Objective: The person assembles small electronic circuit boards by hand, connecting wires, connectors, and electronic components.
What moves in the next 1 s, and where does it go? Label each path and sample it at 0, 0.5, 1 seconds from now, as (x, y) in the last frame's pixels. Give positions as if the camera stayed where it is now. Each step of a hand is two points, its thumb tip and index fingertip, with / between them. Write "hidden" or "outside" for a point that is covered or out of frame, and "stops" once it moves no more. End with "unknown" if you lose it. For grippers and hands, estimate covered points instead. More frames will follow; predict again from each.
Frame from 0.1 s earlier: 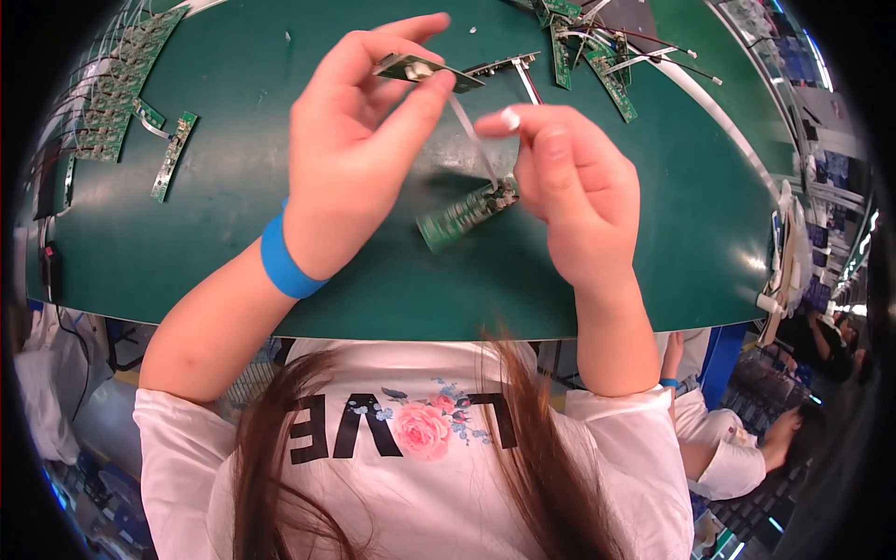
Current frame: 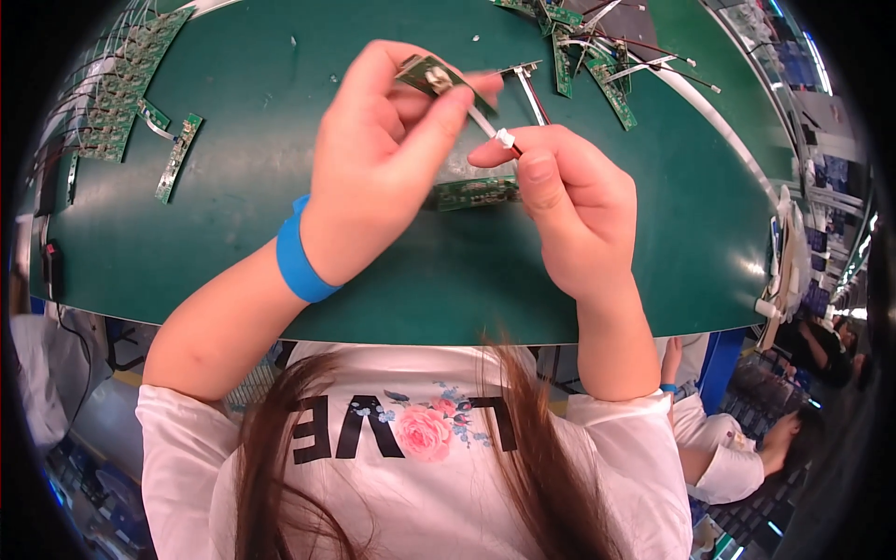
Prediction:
green circuit board pair joined by a white ribbon cable: (442, 83) (475, 135) (484, 145)
left hand: (464, 100)/(455, 63) (451, 162)/(479, 116) (451, 168)/(487, 122)
right hand: (508, 159)/(484, 151) (508, 155)/(517, 148) (513, 163)/(520, 158)

